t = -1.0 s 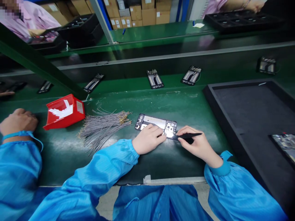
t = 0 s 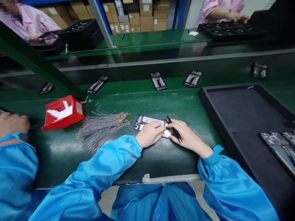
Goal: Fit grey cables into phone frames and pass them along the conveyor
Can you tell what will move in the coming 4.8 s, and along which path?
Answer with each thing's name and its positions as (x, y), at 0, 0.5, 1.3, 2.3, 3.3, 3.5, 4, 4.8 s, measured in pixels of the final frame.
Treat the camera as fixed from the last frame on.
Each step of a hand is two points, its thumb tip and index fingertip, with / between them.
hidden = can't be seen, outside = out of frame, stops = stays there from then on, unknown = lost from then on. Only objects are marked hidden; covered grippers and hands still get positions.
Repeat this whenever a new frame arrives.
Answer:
black tweezers: (174, 129) (174, 129) (172, 126) (170, 125) (167, 124) (167, 124) (166, 124) (165, 122)
thin grey cable: (165, 134) (165, 137) (160, 135) (160, 136) (158, 136) stops
left hand: (163, 131)/(165, 132) (161, 140)/(167, 139) (156, 134)/(162, 136) (156, 135)/(162, 137) (154, 135)/(160, 138) (154, 135)/(160, 137) (154, 131)/(157, 133) (153, 136)/(157, 132)
right hand: (171, 135)/(166, 128) (172, 135)/(167, 128) (170, 135)/(166, 126) (169, 135)/(165, 125) (162, 134)/(163, 124) (163, 134)/(162, 124) (162, 134)/(162, 126) (162, 131)/(161, 123)

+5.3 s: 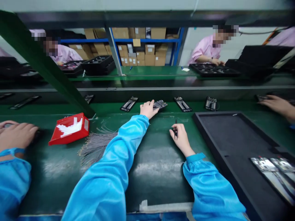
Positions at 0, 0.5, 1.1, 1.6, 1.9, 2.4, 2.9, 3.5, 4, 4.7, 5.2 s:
black tweezers: (176, 130) hidden hidden (162, 141) (155, 151) (155, 136) (158, 137) (157, 137) (154, 141) (191, 139) (185, 149)
black and silver phone frame: (158, 106) (153, 102) stops
black and silver phone frame: (183, 104) (183, 102) (177, 100) (163, 127) (160, 143) (158, 141) (159, 140) (158, 139) (157, 139) (159, 140) (154, 141)
thin grey cable: hidden hidden hidden (138, 139) (139, 138) (139, 140) (141, 141) (141, 142) (141, 141) (160, 150) (165, 153)
left hand: (159, 112)/(155, 102) (132, 138)/(135, 130) (126, 138)/(129, 139) (142, 141)/(145, 141) (140, 141)/(145, 138) (140, 141)/(141, 143) (144, 143)/(143, 144) (144, 143)/(142, 145) (144, 144)/(143, 146) (148, 155)/(149, 157) (161, 155)/(159, 156)
right hand: (172, 130)/(172, 128) (181, 111)/(181, 106) (179, 106)/(182, 104) (160, 141)/(163, 138) (151, 147)/(150, 146) (151, 138)/(149, 138) (150, 138)/(151, 138) (150, 139)/(149, 139) (149, 142)/(147, 142) (183, 139)/(184, 140) (176, 149)/(175, 150)

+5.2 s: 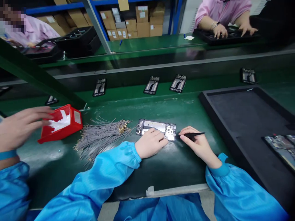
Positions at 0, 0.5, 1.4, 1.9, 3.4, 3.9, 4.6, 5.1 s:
black tweezers: (192, 134) (191, 135) (189, 140) (177, 132) (173, 129) (173, 129) (171, 128) (168, 129)
thin grey cable: (169, 140) (171, 139) (170, 141) (167, 138) (165, 139) (163, 139) (162, 139) (161, 140)
left hand: (165, 142)/(163, 143) (166, 140)/(163, 141) (165, 140)/(163, 141) (165, 136)/(168, 135) (163, 142)/(168, 140) (161, 139)/(166, 140) (157, 138)/(163, 140) (157, 139)/(162, 142)
right hand: (181, 136)/(181, 136) (179, 136)/(179, 138) (178, 140)/(177, 141) (173, 139)/(169, 129) (174, 138)/(166, 128) (173, 138)/(167, 128) (167, 138)/(165, 127) (166, 138)/(164, 127)

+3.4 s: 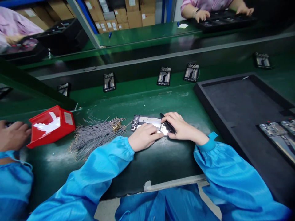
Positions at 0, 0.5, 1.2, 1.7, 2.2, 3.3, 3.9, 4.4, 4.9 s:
black tweezers: (168, 123) (168, 123) (166, 123) (163, 123) (163, 124) (162, 120) hidden hidden hidden
black and silver phone frame: (151, 126) (148, 125) (146, 126) (144, 127) (143, 127) (142, 130) (145, 90) (149, 67) (149, 67)
black and silver phone frame: (164, 76) (164, 76) (164, 76) (164, 76) (164, 76) (164, 76) (164, 76) (187, 67) (167, 74)
thin grey cable: (160, 134) (159, 134) (158, 134) (157, 135) (155, 134) (154, 135) hidden hidden hidden
left hand: (158, 137)/(163, 135) (156, 135)/(162, 135) (152, 133)/(158, 136) (152, 134)/(158, 138) (152, 131)/(156, 133) (149, 133)/(152, 135) (141, 123)/(144, 118) (144, 124)/(148, 121) (141, 121)/(143, 121)
right hand: (169, 132)/(161, 123) (168, 133)/(162, 123) (163, 132)/(160, 122) (162, 133)/(159, 122) (160, 133)/(159, 124) (155, 126)/(156, 120) (147, 102)/(142, 95) (181, 76)/(184, 71) (174, 84)/(179, 76)

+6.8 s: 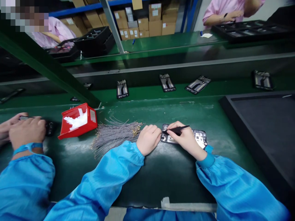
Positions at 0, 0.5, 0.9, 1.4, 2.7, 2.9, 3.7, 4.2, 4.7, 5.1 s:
black tweezers: (177, 129) (176, 130) (177, 130) (177, 130) (172, 135) (172, 135) (214, 149) stops
black and silver phone frame: (183, 136) (183, 136) (183, 136) (183, 135) (184, 136) (186, 137) (173, 137) stops
thin grey cable: (159, 132) (159, 133) (159, 133) (159, 133) (159, 133) (159, 133) (184, 149) stops
left hand: (161, 133)/(159, 135) (162, 134)/(159, 137) (162, 134)/(159, 137) (162, 134)/(159, 137) (161, 135)/(159, 138) (158, 134)/(157, 134) (180, 150)/(177, 150) stops
right hand: (168, 131)/(168, 131) (168, 132)/(167, 132) (168, 131)/(167, 132) (168, 131)/(167, 131) (166, 136)/(164, 136) (167, 136)/(165, 136) (202, 148)/(199, 147) (200, 148)/(198, 148) stops

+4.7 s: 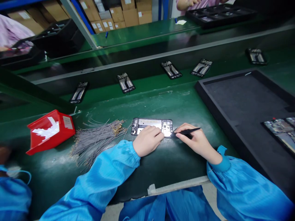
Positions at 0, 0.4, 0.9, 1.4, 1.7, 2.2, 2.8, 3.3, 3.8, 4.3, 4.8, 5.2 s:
black tweezers: (188, 131) (188, 133) (187, 135) (188, 134) (173, 128) (173, 128) (171, 124) (169, 124) (169, 124) (165, 123) (165, 124) (162, 123)
thin grey cable: (167, 137) (167, 137) (167, 137) (166, 137) (163, 136) (163, 137) (160, 136) (160, 137) (160, 137) (157, 137) stops
left hand: (162, 137)/(161, 138) (162, 137)/(160, 138) (162, 137)/(161, 138) (162, 136)/(161, 137) (161, 132)/(163, 133) (160, 140)/(167, 139) (155, 136)/(162, 135) (156, 137)/(163, 137) (155, 137)/(162, 137) (153, 136)/(160, 138) (153, 135)/(158, 136) (154, 133)/(156, 135)
right hand: (177, 134)/(176, 134) (177, 135)/(176, 135) (177, 137)/(175, 137) (176, 133)/(172, 131) (169, 134)/(165, 129) (173, 134)/(166, 129) (171, 133)/(165, 126) (169, 134)/(164, 125) (168, 134)/(163, 125) (162, 134)/(161, 125) stops

